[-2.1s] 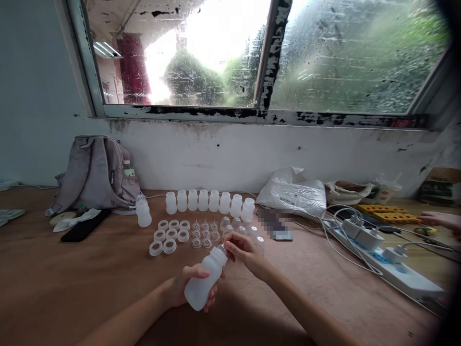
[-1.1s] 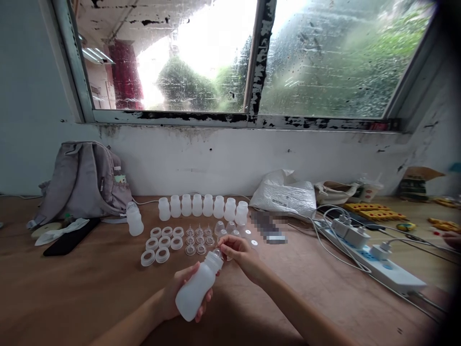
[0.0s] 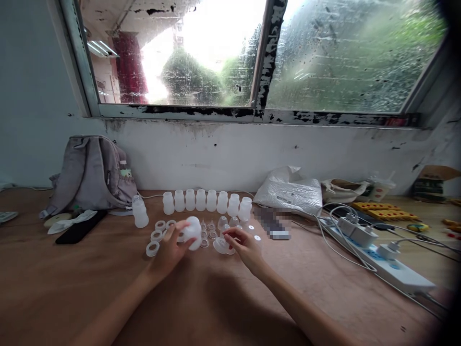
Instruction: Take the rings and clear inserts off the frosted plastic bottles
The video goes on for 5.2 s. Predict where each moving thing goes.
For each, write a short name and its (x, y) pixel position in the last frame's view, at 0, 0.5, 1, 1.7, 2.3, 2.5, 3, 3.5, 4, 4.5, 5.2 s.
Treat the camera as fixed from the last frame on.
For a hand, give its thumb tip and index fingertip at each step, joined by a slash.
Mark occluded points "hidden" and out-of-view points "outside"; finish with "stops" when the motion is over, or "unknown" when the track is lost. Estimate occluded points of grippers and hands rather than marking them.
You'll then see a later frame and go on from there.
frosted plastic bottle: (191, 234) (158, 205) stops
white screw ring: (220, 245) (216, 260) (211, 266) (205, 260) (201, 264) (200, 266) (191, 256) (179, 249) stops
clear nipple insert: (225, 240) (219, 254) (214, 262) (208, 258) (202, 262) (201, 264) (207, 264) (206, 263) (215, 235) (212, 242) (214, 242)
left hand: (193, 239)/(190, 225) (164, 203)/(161, 197) (160, 205)/(157, 197) (206, 267)/(213, 255) (203, 274)/(204, 255) (202, 277)/(204, 257) (190, 264)/(192, 250) (180, 255)/(178, 241) (182, 254)/(186, 235) (181, 253)/(186, 236) (175, 234)/(177, 226)
right hand: (225, 234)/(223, 236) (217, 248)/(215, 250) (213, 267)/(209, 258) (211, 263)/(208, 261) (212, 268)/(204, 258) (212, 272)/(204, 260) (218, 265)/(208, 258) (210, 259)/(208, 259) (217, 231)/(216, 232) (215, 237)/(214, 238) (219, 236)/(216, 239)

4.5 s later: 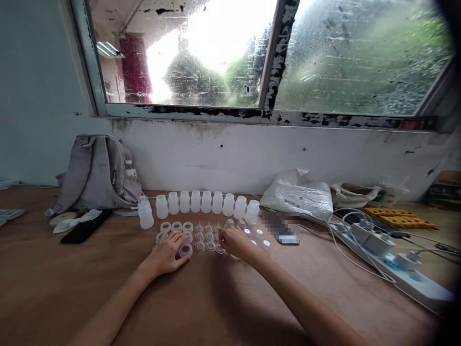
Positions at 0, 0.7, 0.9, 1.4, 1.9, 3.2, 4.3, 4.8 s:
frosted plastic bottle: (146, 217) (146, 217) (146, 217) (146, 217) (195, 252) (195, 267) (196, 256) (199, 267)
white screw ring: (144, 204) (144, 204) (144, 204) (144, 205) (210, 244) (218, 254) (215, 239) (217, 250)
clear nipple insert: (143, 199) (143, 199) (143, 199) (143, 199) (216, 241) (226, 251) (220, 235) (223, 244)
clear dome cap: (143, 198) (143, 198) (143, 198) (143, 199) (217, 240) (228, 250) (222, 233) (240, 215)
left hand: (188, 257)/(193, 239) (182, 237)/(184, 228) (166, 223)/(160, 212) (152, 219)/(145, 216) (193, 258)/(196, 240) (195, 250)/(209, 273) (192, 241)/(207, 258) (198, 253)/(209, 269)
right hand: (224, 241)/(222, 242) (228, 240)/(224, 243) (227, 241)/(224, 242) (222, 234)/(221, 237) (209, 235)/(211, 240) (232, 241)/(229, 251) (220, 221)/(232, 234) (236, 204)/(240, 219)

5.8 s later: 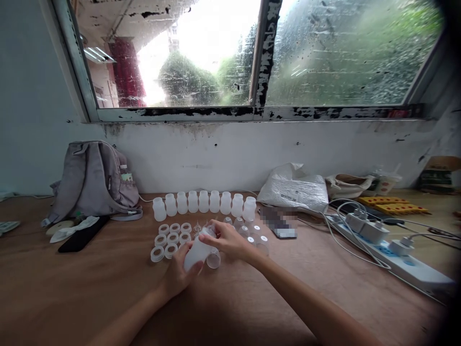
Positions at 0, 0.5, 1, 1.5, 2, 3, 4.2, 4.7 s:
frosted plastic bottle: (197, 253) (191, 263) (194, 255) (199, 254) (143, 214) (147, 216) stops
white screw ring: (207, 235) (206, 238) (207, 234) (216, 214) (220, 222) (201, 250) (196, 255) (152, 230)
clear nipple insert: (212, 230) (212, 231) (212, 226) (222, 211) (226, 218) (204, 243) (199, 251) (198, 257)
left hand: (201, 260)/(201, 249) (188, 248)/(206, 267) (188, 245)/(205, 256) (194, 251)/(207, 251) (152, 217)/(142, 213) (207, 256)/(206, 242) (199, 263)/(197, 245) (159, 227)/(155, 227)
right hand: (202, 238)/(209, 238) (204, 235)/(203, 233) (213, 218)/(216, 226) (224, 207)/(223, 207) (229, 213)/(224, 211) (211, 244)/(205, 242) (207, 257)/(201, 250) (203, 258)/(198, 255)

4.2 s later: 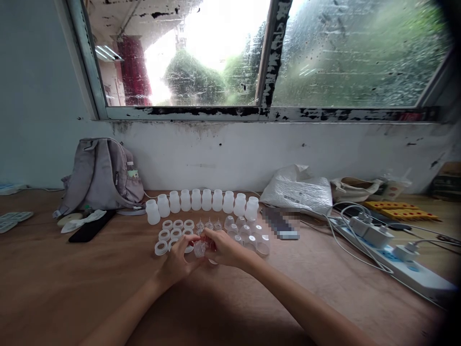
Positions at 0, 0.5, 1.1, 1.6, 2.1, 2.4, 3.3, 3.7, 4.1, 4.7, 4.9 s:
white screw ring: (199, 249) (158, 225) (151, 231) (154, 230) (152, 234) stops
clear dome cap: (214, 259) hidden hidden hidden (214, 255) (225, 226) (250, 214) (250, 222) stops
left hand: (202, 257)/(200, 241) (164, 223)/(160, 222) (155, 232)/(153, 234) (160, 228)/(160, 226) (184, 242)/(188, 241) (185, 243)/(190, 244) (193, 250)/(200, 248) outside outside (280, 292)/(288, 292) (219, 260)/(220, 259)
right hand: (210, 252)/(203, 245) (205, 253)/(200, 251) (207, 253)/(204, 250) (206, 255)/(200, 250) (214, 254)/(212, 245) (229, 225)/(226, 220) (249, 206)/(246, 205) (189, 276)/(189, 278) (190, 272)/(186, 272) (189, 219)/(187, 222) (209, 221)/(208, 224)

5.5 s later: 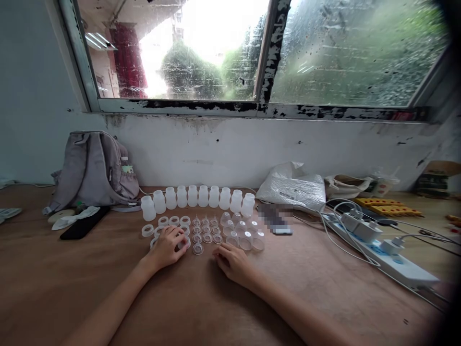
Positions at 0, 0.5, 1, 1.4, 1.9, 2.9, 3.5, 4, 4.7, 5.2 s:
white screw ring: (184, 243) (185, 240) (196, 248) (201, 258) (201, 261) (217, 248) (218, 252) (219, 255) (206, 251) (204, 249)
clear nipple insert: (197, 248) (198, 249) (201, 261) (202, 257) (201, 259) (216, 250) (217, 254) (218, 255) (212, 250) (208, 254)
left hand: (187, 245)/(185, 244) (187, 243)/(186, 243) (197, 254)/(198, 248) (207, 272)/(205, 252) (208, 275)/(206, 254) (216, 252)/(215, 252) (214, 258)/(215, 258) (214, 261)/(217, 260) (205, 245)/(210, 245) (206, 244)/(209, 253)
right hand: (218, 256)/(213, 257) (204, 272)/(195, 254) (211, 274)/(202, 269) (219, 259)/(218, 265) (217, 259)/(217, 265) (220, 251)/(221, 250) (219, 253)/(222, 250) (222, 256)/(221, 252) (217, 251)/(215, 255) (216, 262)/(216, 271)

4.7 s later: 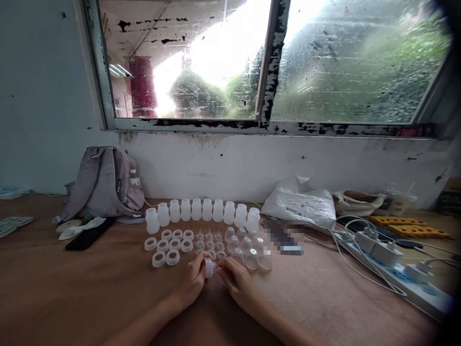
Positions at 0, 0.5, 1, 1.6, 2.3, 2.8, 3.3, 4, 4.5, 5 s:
white screw ring: (209, 268) (206, 266) (215, 261) (217, 258) (215, 264) (216, 266) (217, 271) (218, 276) (220, 272) (211, 256)
frosted plastic bottle: (152, 221) (152, 221) (152, 220) (189, 246) (198, 265) (200, 268) (202, 275) (201, 284) (203, 275) (197, 266)
clear nipple insert: (215, 268) (211, 272) (221, 262) (223, 259) (221, 263) (222, 266) (223, 270) (225, 274) (226, 272) (218, 254)
clear dome cap: (237, 258) (237, 258) (237, 258) (237, 258) (237, 258) (237, 258) (237, 258) (237, 258) (237, 258) (232, 249)
left hand: (208, 261)/(213, 262) (209, 260)/(212, 271) (164, 215)/(150, 206) (190, 252)/(189, 236) (200, 271)/(202, 252) (205, 279)/(205, 255) (209, 289)/(210, 265) (212, 294)/(212, 284) (208, 287)/(211, 261) (200, 270)/(203, 251)
right hand: (220, 269)/(218, 273) (218, 281)/(219, 291) (227, 264)/(230, 274) (228, 262)/(226, 264) (226, 256)/(231, 277) (224, 263)/(231, 275) (222, 271)/(221, 267) (218, 278)/(223, 273) (232, 250)/(232, 251) (236, 250)/(234, 243)

